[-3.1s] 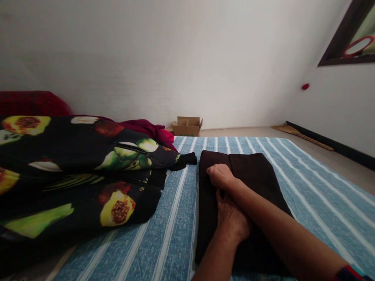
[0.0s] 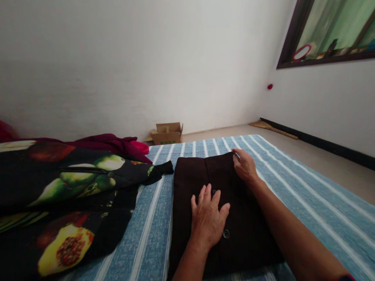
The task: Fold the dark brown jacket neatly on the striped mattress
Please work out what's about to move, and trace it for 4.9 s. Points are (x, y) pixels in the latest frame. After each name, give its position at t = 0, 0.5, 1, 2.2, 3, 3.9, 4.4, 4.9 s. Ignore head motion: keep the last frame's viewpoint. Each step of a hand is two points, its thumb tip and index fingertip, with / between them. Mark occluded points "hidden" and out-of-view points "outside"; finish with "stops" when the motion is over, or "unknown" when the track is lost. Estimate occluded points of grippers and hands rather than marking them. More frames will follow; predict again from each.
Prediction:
dark brown jacket: (220, 208) (220, 208) (220, 208) (220, 208) (223, 212) (225, 219) outside (231, 228)
left hand: (227, 203)/(220, 190) (226, 202)/(220, 190) (224, 202)/(220, 190) (195, 210)/(186, 200) (184, 245)/(178, 235) unknown
right hand: (230, 158)/(226, 155) (239, 158)/(235, 154) (229, 189)/(222, 182) (221, 214)/(223, 195) (216, 257)/(203, 228) (223, 243)/(206, 220) outside (270, 263)/(267, 233)

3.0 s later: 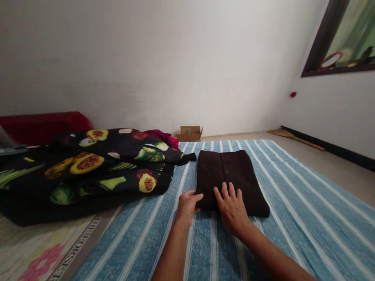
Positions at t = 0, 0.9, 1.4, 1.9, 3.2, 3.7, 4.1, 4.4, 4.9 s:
dark brown jacket: (229, 181) (228, 179) (208, 203) (233, 190) (236, 198) (230, 204) (229, 206) (228, 201) (228, 201)
right hand: (222, 204)/(215, 188) (225, 189)/(217, 179) (199, 222)/(191, 207) (252, 203)/(257, 196) unknown

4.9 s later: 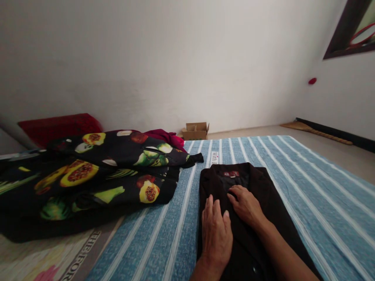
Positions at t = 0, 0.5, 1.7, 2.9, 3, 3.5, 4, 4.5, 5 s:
left hand: (223, 214)/(219, 200) (200, 181)/(202, 175) (201, 178)/(204, 171) (241, 168)/(242, 172) (248, 170)/(247, 175) (251, 171)/(245, 170) (250, 171)/(248, 164) stops
right hand: (228, 194)/(226, 194) (227, 188)/(226, 195) (228, 193)/(225, 194) (229, 189)/(225, 191) (230, 189)/(225, 189) (239, 190)/(231, 190) (243, 187)/(237, 186) (263, 168)/(258, 166) (258, 170)/(253, 169)

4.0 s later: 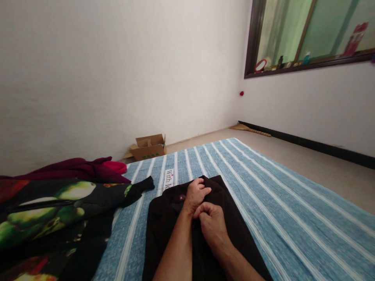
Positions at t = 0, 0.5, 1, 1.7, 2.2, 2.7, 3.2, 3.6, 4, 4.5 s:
right hand: (202, 218)/(196, 220) (221, 183)/(216, 181) (218, 185)/(213, 184) (217, 185)/(214, 186) (217, 182)/(218, 184) (216, 180)/(221, 184) (216, 182)/(220, 182) (215, 182)/(220, 183) (218, 180)/(220, 183) (220, 188)/(222, 186)

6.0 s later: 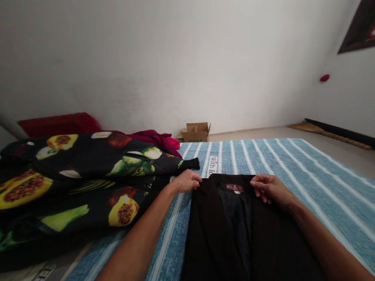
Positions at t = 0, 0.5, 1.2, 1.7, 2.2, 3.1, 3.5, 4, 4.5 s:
left hand: (197, 184)/(201, 184) (206, 185)/(205, 185) (210, 177)/(203, 187) (209, 177)/(201, 188) (207, 176)/(201, 187) (206, 181)/(199, 185) (203, 182)/(199, 185) (222, 185)/(221, 180) (237, 205)/(232, 187)

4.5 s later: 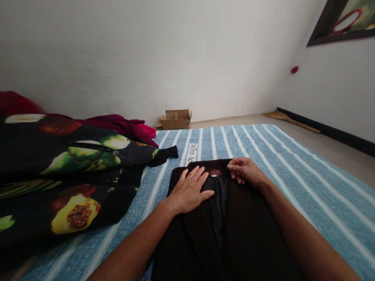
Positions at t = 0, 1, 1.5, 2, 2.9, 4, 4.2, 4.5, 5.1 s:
left hand: (213, 191)/(210, 175) (210, 197)/(210, 182) outside/(230, 255) outside/(228, 253) outside/(245, 248) outside/(247, 248) outside/(247, 248) outside/(248, 250) outside/(247, 248)
right hand: (227, 166)/(230, 169) (228, 255)/(225, 215) outside/(238, 260) outside/(254, 272) outside outside outside outside outside

